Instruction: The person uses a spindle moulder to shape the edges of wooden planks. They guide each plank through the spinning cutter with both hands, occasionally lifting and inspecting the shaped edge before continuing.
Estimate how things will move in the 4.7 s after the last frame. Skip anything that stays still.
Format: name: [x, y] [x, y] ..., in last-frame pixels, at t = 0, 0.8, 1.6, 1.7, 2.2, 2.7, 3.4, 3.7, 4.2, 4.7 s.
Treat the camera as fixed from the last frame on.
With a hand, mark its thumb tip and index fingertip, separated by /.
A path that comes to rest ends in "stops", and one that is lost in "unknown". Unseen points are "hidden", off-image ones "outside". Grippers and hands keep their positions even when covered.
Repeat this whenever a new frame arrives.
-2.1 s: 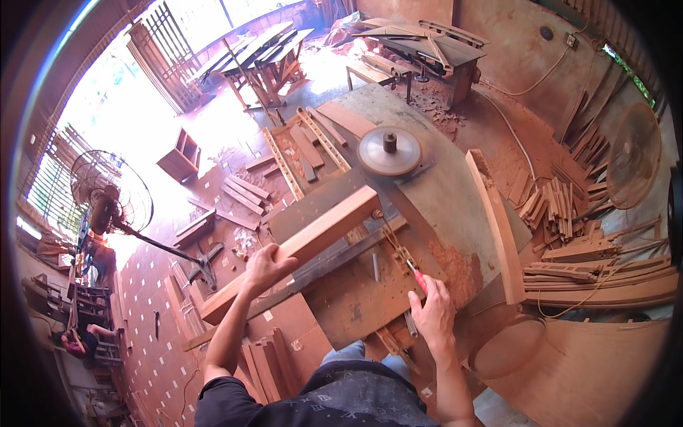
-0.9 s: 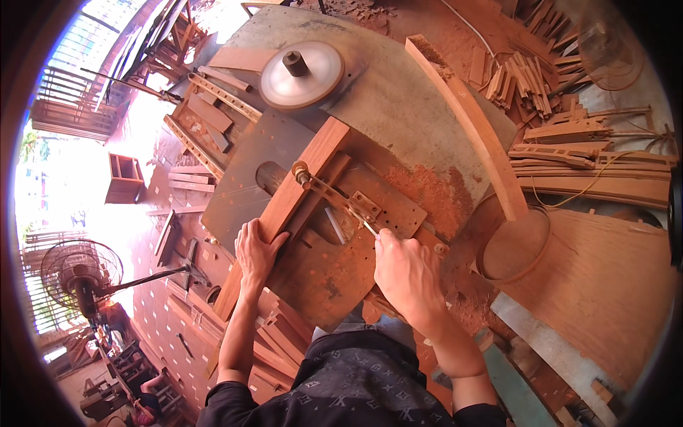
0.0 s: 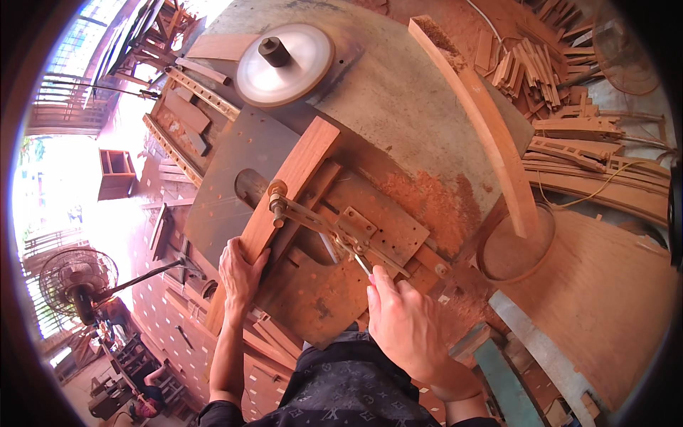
straight reddish wooden plank: [267, 216] [272, 210] [267, 230] [266, 234] [258, 235] [252, 224] [237, 211] [233, 211] stops
red-handled toggle clamp: [346, 243] [348, 243] [367, 229] [368, 221] [362, 206] [345, 198] [323, 183] [324, 183] [321, 179] [322, 177]
metal sliding table with fence: [299, 230] [299, 230] [306, 220] [308, 220] [313, 214] [302, 207] [286, 196] [284, 193] [283, 189] [280, 187]
left hand: [265, 253]/[241, 243] [266, 253]/[241, 245] [284, 258]/[253, 239] [287, 256]/[253, 238] [280, 260]/[241, 238] [272, 252]/[231, 231] [258, 237]/[219, 221] [258, 234]/[216, 218] [258, 230]/[214, 212] [258, 229]/[213, 212]
right hand: [371, 290]/[380, 270] [372, 289]/[386, 273] [388, 276]/[401, 251] [393, 271]/[402, 251] [394, 252]/[401, 248] [378, 233]/[383, 230] [355, 215]/[364, 215] [355, 214]/[363, 211] [353, 210]/[362, 205] [355, 207]/[362, 205]

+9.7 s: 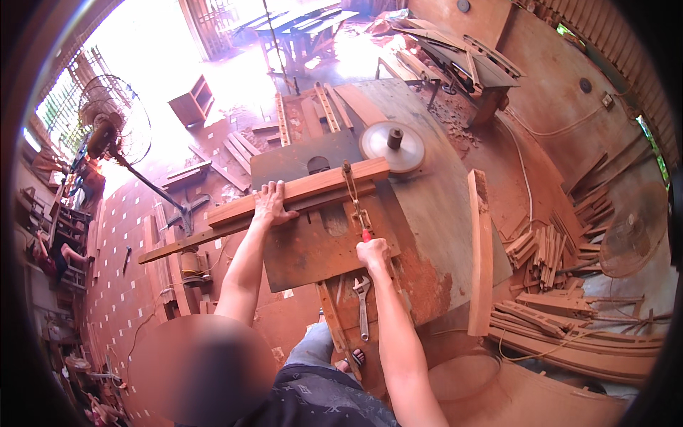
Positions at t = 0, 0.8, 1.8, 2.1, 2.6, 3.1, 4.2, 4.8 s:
straight reddish wooden plank: [298, 188] [301, 204] [298, 191] stops
red-handled toggle clamp: [361, 216] [368, 232] [358, 220] [358, 215] stops
metal sliding table with fence: [324, 210] [329, 229] [323, 216] stops
left hand: [295, 216]/[281, 181] [298, 231]/[283, 197] [293, 219]/[279, 185] [293, 216]/[279, 181] stops
right hand: [365, 244]/[370, 249] [371, 263]/[376, 268] [361, 250]/[366, 254] [361, 245]/[366, 249] stops

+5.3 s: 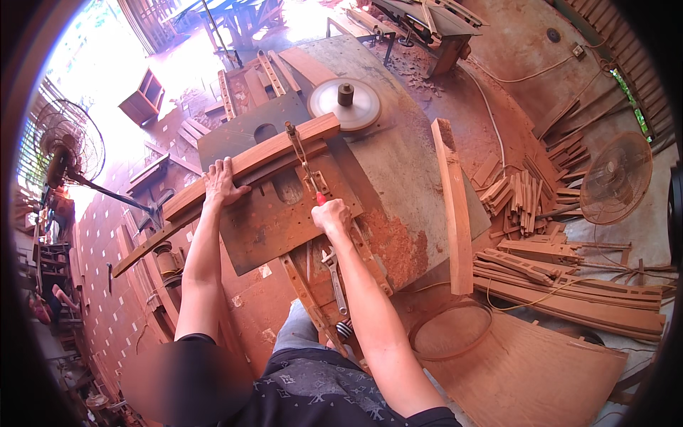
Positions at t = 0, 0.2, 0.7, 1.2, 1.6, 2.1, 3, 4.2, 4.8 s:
straight reddish wooden plank: [250, 160] [250, 160] [249, 159] [249, 159] [248, 158] [247, 156] [254, 178] [246, 156] [246, 154]
red-handled toggle clamp: [314, 178] [314, 178] [313, 178] [313, 177] [313, 176] [313, 174] [326, 196] [312, 172] [309, 170]
metal sliding table with fence: [280, 183] [279, 182] [279, 181] [279, 180] [279, 179] [278, 177] [287, 199] [275, 176] [275, 176]
left hand: [246, 190]/[228, 157] [246, 190]/[228, 157] [246, 188]/[228, 156] [246, 187]/[228, 155] [246, 187]/[227, 155] [246, 186]/[227, 153] [256, 206]/[234, 173] [246, 184]/[227, 152] [244, 183]/[225, 150]

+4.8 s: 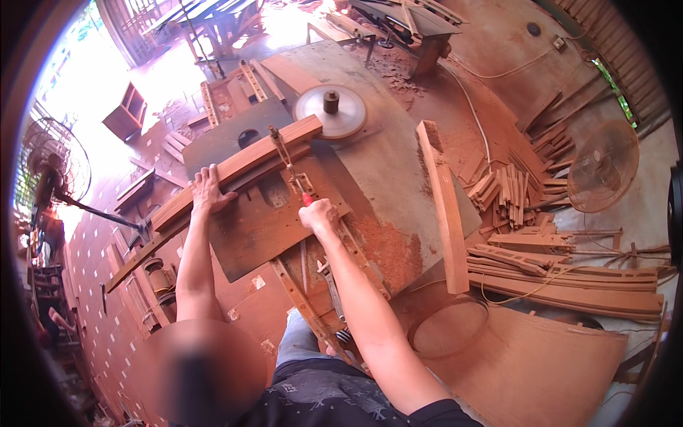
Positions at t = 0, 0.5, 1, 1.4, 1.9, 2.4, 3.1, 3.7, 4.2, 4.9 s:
straight reddish wooden plank: [234, 167] [233, 163] [230, 157] [229, 151] [240, 176] [254, 214] [125, 190] [155, 193] [227, 209] [246, 201]
red-handled toggle clamp: [299, 180] [298, 176] [294, 169] [292, 165] [309, 193] [329, 233] stops
metal sliding table with fence: [265, 188] [264, 184] [261, 178] [259, 173] [271, 197] [284, 227] stops
left hand: [234, 196]/[213, 164] [233, 192]/[213, 160] [230, 185]/[211, 155] [228, 179]/[209, 150] [240, 205]/[218, 174] [265, 222]/[250, 207] [122, 216]/[110, 206] [125, 201]/[132, 197] [196, 214]/[212, 221] [244, 233]/[223, 227]
right hand: [307, 207]/[315, 212] [305, 201]/[314, 210] [301, 196]/[308, 201] [299, 191]/[307, 195] [318, 219]/[325, 226] [341, 251]/[344, 249] [346, 258]/[349, 256] stops

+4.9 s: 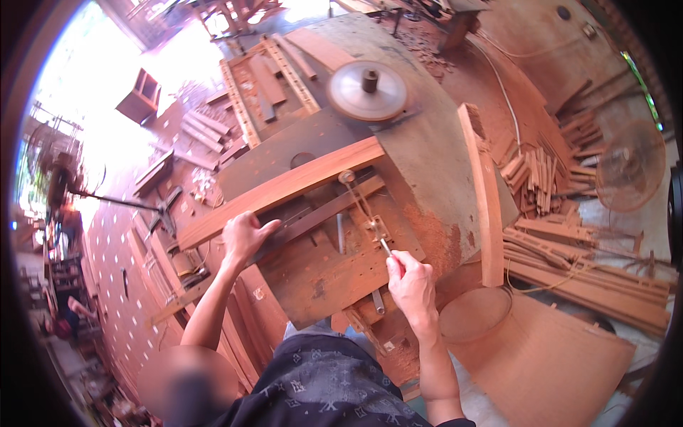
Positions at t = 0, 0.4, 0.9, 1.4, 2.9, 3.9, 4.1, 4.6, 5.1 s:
straight reddish wooden plank: [277, 190] [285, 190] [301, 198] [302, 197] [292, 207] [275, 178] [283, 164] [276, 137] [271, 162]
red-handled toggle clamp: [376, 227] [375, 229] [375, 229] [374, 226] [379, 225] [356, 192] [352, 200] [334, 169] [340, 186]
metal sliding table with fence: [320, 217] [320, 217] [320, 217] [320, 217] [320, 215] [311, 194] [305, 193] [292, 173] [296, 190]
left hand: [277, 224]/[254, 218] [282, 212]/[264, 190] [290, 224]/[272, 205] [286, 225]/[270, 207] [295, 242]/[265, 203] [275, 211]/[248, 183] [272, 204]/[250, 173] [256, 184]/[233, 157] [263, 202]/[238, 171]
right hand: [391, 258]/[394, 253] [390, 260]/[391, 263] [388, 261]/[390, 266] [386, 262]/[389, 263] [390, 257]/[392, 260] [369, 223]/[374, 223] [361, 226]/[367, 227] [342, 191]/[355, 199] [352, 212]/[359, 220]

